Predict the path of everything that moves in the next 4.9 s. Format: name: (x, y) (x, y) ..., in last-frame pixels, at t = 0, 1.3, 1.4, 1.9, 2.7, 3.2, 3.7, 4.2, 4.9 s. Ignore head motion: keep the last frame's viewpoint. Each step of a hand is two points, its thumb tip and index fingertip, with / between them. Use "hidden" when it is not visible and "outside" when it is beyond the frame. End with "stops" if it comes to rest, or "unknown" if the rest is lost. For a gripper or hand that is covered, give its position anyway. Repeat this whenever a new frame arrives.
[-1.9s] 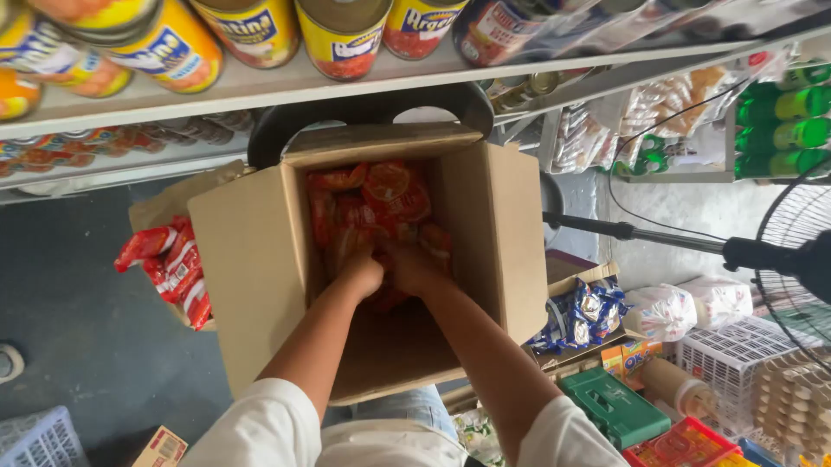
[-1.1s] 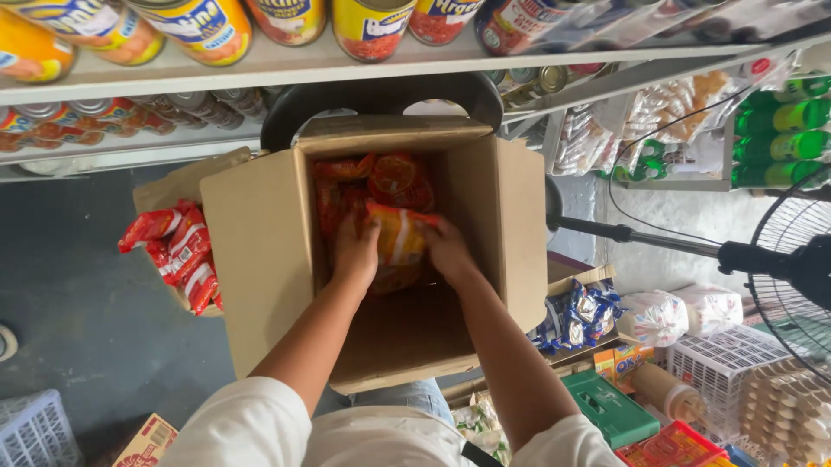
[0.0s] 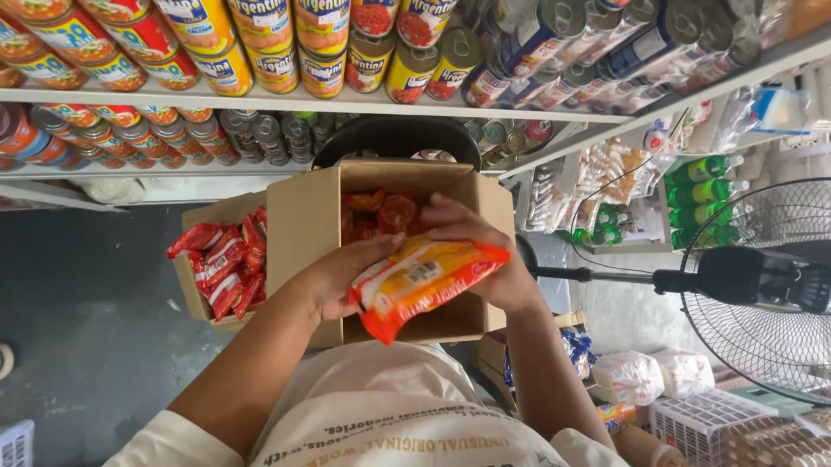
orange Pancit Canton noodle packet: (423, 279) (427, 213) (423, 219) (414, 227) (408, 221) (409, 220) (392, 209) (394, 169) hidden
left hand: (396, 236)/(414, 244) (361, 210)/(368, 204) (370, 229)/(350, 198) (381, 244)/(386, 218) (421, 251)/(303, 144) (383, 222)/(333, 147) (349, 203)/(313, 135) (371, 245)/(422, 158) unknown
right hand: (437, 275)/(429, 233) (456, 229)/(444, 206) (460, 231)/(437, 209) (489, 226)/(449, 194) (473, 244)/(467, 214) (468, 262)/(462, 237) (430, 257)/(421, 217) (464, 241)/(483, 161) unknown

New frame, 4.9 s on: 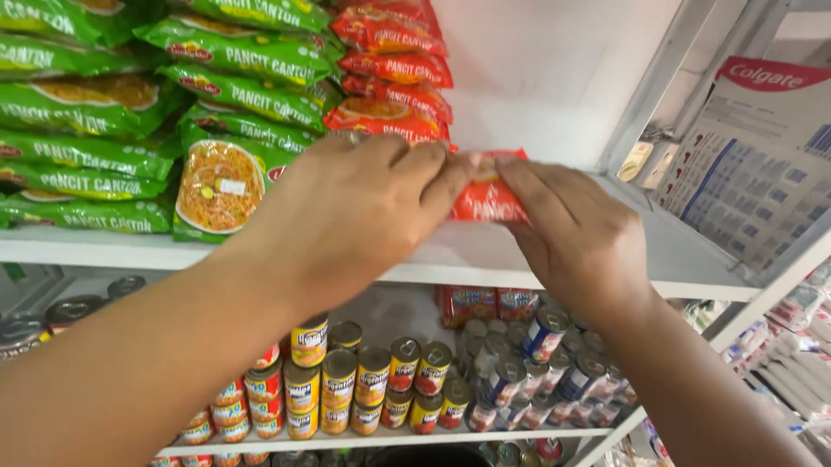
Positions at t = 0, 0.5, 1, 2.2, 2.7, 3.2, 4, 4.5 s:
orange Pancit Canton noodle packet: (454, 185) (413, 118) (410, 106) (409, 96) (398, 108) hidden hidden hidden
left hand: (427, 201)/(462, 154) (382, 129)/(386, 112) (379, 130)/(373, 109) (389, 151)/(391, 127) (406, 386)/(407, 337) outside/(422, 450) outside outside
right hand: (501, 215)/(508, 163) (443, 146)/(446, 99) (418, 139)/(425, 89) (416, 189)/(433, 105) (427, 401)/(416, 322) outside/(418, 435) outside outside

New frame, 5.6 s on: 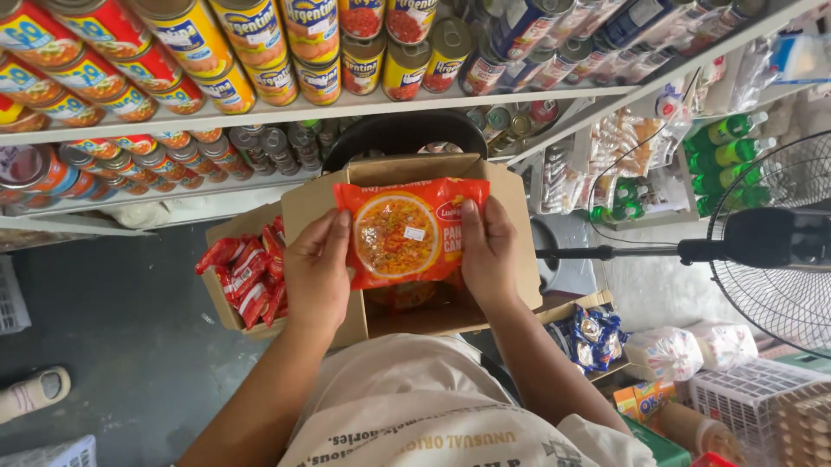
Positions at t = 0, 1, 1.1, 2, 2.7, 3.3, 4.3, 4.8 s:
orange Pancit Canton noodle packet: (409, 232) (395, 232) (391, 236) (397, 189) (294, 216) hidden hidden hidden
left hand: (343, 221)/(356, 213) (341, 223)/(326, 198) (347, 231)/(365, 223) (407, 279)/(382, 202) (335, 263)/(347, 205) unknown
right hand: (467, 204)/(454, 209) (456, 220)/(424, 193) (454, 216)/(423, 196) (458, 205)/(458, 178) (422, 243)/(403, 177) unknown

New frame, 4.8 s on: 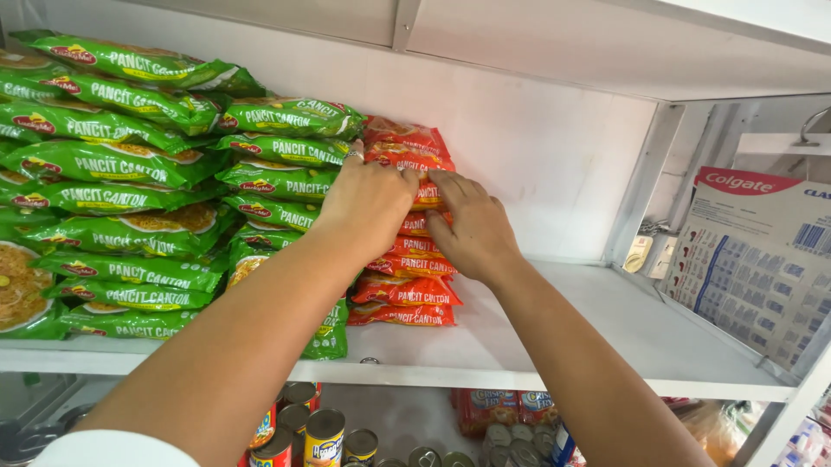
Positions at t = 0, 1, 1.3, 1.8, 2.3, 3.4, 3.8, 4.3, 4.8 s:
left hand: (387, 210)/(402, 182) (411, 244)/(415, 190) (417, 362)/(410, 299) outside outside outside outside outside outside
right hand: (433, 217)/(436, 173) (426, 253)/(433, 195) (432, 369)/(429, 294) outside outside outside outside outside outside

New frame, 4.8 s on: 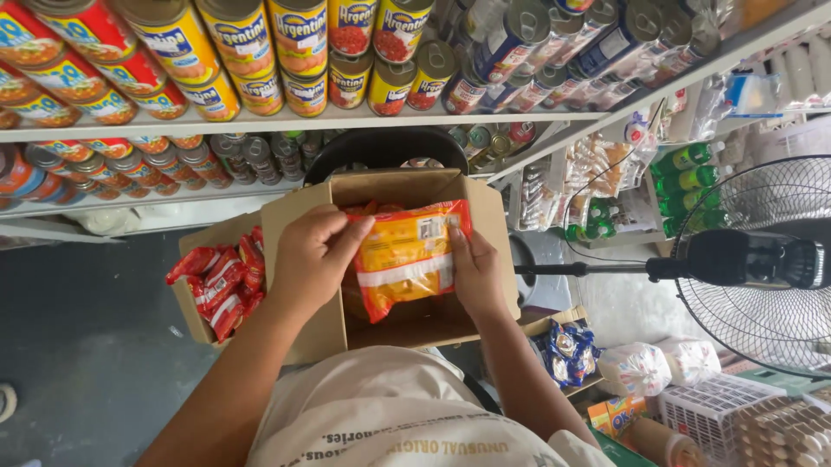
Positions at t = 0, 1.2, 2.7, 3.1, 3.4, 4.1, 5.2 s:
left hand: (369, 222)/(338, 245) (357, 235)/(368, 224) unknown

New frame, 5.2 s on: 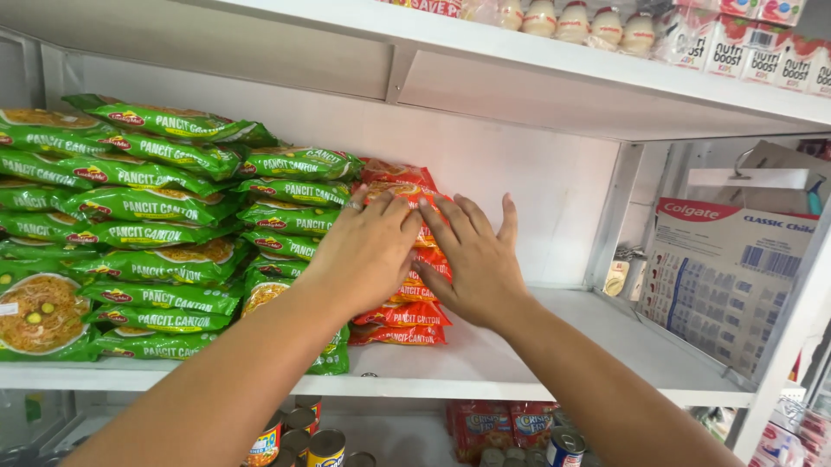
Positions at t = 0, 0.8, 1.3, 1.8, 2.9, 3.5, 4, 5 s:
left hand: (408, 257)/(413, 214) outside outside outside outside outside outside outside
right hand: (421, 268)/(427, 204) outside outside outside outside outside outside outside

